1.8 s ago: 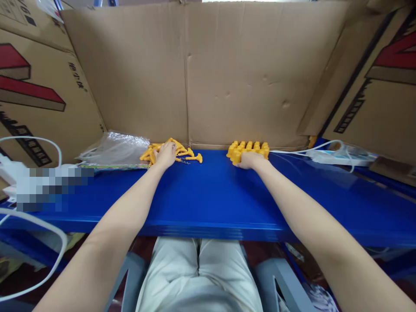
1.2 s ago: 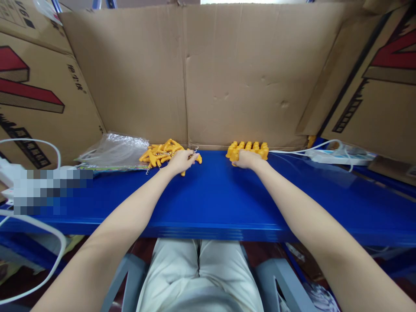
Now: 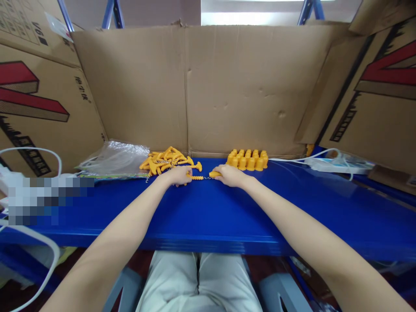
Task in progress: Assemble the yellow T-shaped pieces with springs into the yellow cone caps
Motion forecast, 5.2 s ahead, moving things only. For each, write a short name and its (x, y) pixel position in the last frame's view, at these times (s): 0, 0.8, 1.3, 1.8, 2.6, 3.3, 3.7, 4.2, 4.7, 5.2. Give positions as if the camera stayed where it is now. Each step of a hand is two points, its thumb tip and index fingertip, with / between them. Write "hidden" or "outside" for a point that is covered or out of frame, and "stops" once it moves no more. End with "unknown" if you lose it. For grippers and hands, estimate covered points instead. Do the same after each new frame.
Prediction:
yellow T-shaped corkscrew piece: (196, 178) (198, 165) (195, 166) (196, 166) (196, 166) (196, 166) (196, 166) (194, 164) (207, 150) (221, 157)
yellow cone cap: (215, 174) (214, 164) (211, 165) (213, 165) (213, 166) (213, 166) (212, 166) (210, 162) (217, 148) hidden
left hand: (188, 181)/(192, 179) (196, 170)/(197, 164) (192, 171)/(193, 166) (195, 171)/(194, 165) (200, 170)/(195, 165) (199, 170)/(195, 165) (199, 170)/(195, 166) (198, 168)/(192, 162) (196, 167)/(195, 155) (196, 170)/(197, 163)
right hand: (216, 177)/(212, 173) (214, 166)/(208, 161) (213, 169)/(215, 164) (217, 154)/(219, 172) (217, 159)/(217, 173) (216, 167)/(214, 165) (216, 162)/(215, 168) (214, 156)/(213, 161) (212, 149)/(214, 146) (225, 165)/(223, 164)

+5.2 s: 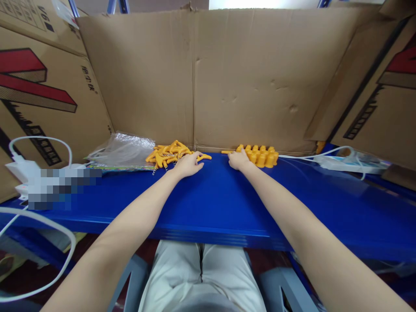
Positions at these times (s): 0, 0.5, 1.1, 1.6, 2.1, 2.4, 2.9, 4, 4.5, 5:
yellow T-shaped corkscrew piece: (203, 157) (203, 157) (203, 157) (203, 157) (203, 157) (203, 157) (208, 160) (201, 157) (206, 155) (208, 165)
yellow cone cap: hidden hidden (245, 162) (243, 166) (237, 166) (237, 166) (236, 166) (237, 166) (233, 165) (230, 163)
left hand: (202, 164)/(202, 157) (202, 166)/(204, 160) (203, 165)/(204, 164) (202, 165)/(203, 165) (196, 167)/(198, 164) (195, 165)/(196, 165) (195, 156)/(196, 157) (208, 165)/(207, 166) (205, 156)/(203, 159) (205, 155)/(200, 158)
right hand: (231, 160)/(228, 159) (233, 163)/(230, 160) (248, 160)/(246, 156) (241, 162)/(241, 160) (232, 171)/(234, 167) (232, 171)/(233, 166) (233, 171)/(234, 167) (233, 171)/(234, 166) (228, 171)/(231, 170) (224, 168)/(228, 166)

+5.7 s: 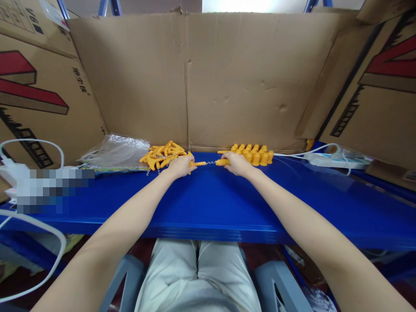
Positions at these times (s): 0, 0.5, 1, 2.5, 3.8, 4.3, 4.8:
yellow T-shaped corkscrew piece: (198, 164) (198, 166) (199, 162) (198, 161) (211, 142) (216, 150) (215, 150)
yellow cone cap: (222, 162) (222, 162) (216, 162) (214, 161) (223, 140) (221, 154) (222, 155)
left hand: (196, 166)/(193, 165) (195, 169)/(192, 168) (196, 166)/(197, 161) (200, 165)/(196, 160) (199, 164)/(199, 149) (199, 166)/(200, 155) (200, 166)/(201, 156)
right hand: (225, 166)/(220, 161) (224, 167)/(220, 161) (215, 167)/(210, 158) (216, 157)/(219, 166) (220, 146)/(223, 138) (224, 161)/(217, 160) (219, 159)/(216, 154)

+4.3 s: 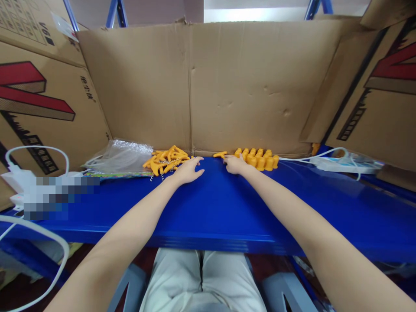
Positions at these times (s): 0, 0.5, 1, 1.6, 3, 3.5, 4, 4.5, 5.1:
yellow T-shaped corkscrew piece: hidden hidden hidden (195, 162) (193, 169) (197, 165) (197, 157) (198, 170) (200, 167)
left hand: (203, 171)/(204, 160) (204, 171)/(204, 161) (203, 171)/(204, 165) (197, 168)/(199, 166) (194, 157)/(194, 157) (198, 170)/(195, 173) (197, 161)/(195, 162) (194, 171)/(196, 170) (199, 171)/(200, 167)
right hand: (228, 166)/(221, 165) (223, 163)/(220, 159) (244, 158)/(237, 152) unknown

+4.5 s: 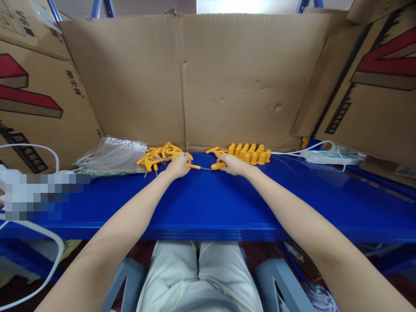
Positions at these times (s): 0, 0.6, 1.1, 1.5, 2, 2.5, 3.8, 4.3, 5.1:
yellow T-shaped corkscrew piece: (192, 166) (194, 163) (194, 163) (195, 163) (195, 163) (194, 162) (195, 163) (195, 164) (210, 144)
yellow cone cap: (218, 166) (211, 162) (209, 162) (211, 162) (211, 162) (211, 161) (211, 163) (210, 163) (222, 143)
left hand: (189, 167)/(191, 166) (194, 167)/(194, 163) (191, 166)/(191, 162) (193, 168)/(192, 163) (196, 168)/(192, 163) (197, 167)/(193, 162) (197, 167)/(193, 162) (198, 168)/(193, 163) (199, 166)/(198, 154)
right hand: (222, 169)/(217, 165) (212, 165)/(207, 160) (211, 165)/(214, 161) (213, 152)/(218, 168) (211, 156)/(213, 162) (211, 157)/(215, 167) (211, 165)/(212, 164) (211, 157)/(211, 167) (216, 147)/(220, 141)

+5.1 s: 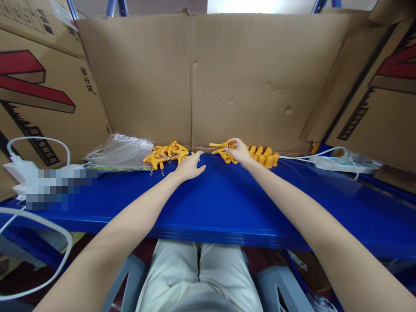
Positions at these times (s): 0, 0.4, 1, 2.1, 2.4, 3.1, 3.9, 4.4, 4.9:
yellow T-shaped corkscrew piece: (216, 145) (212, 150) (212, 150) (209, 153) stops
yellow cone cap: (229, 145) (219, 154) stops
yellow T-shaped corkscrew piece: hidden hidden hidden hidden hidden hidden (197, 156) (203, 162) (207, 167)
yellow cone cap: hidden hidden hidden (250, 163) (244, 165) (231, 166) (230, 166) (224, 166) (223, 166)
left hand: (205, 166)/(204, 154) (204, 166)/(204, 160) (204, 168)/(205, 166) (203, 168)/(203, 169) (203, 169)/(203, 169) (182, 167)/(182, 161) (196, 164)/(199, 161) (197, 168)/(205, 163) (204, 169)/(205, 164)
right hand: (223, 148)/(226, 142) (219, 161)/(215, 154) (214, 161)/(214, 152) (251, 159)/(249, 157) (240, 160)/(238, 156) (229, 171)/(227, 162) (227, 171)/(226, 161) (226, 169)/(225, 166) (225, 170)/(221, 165)

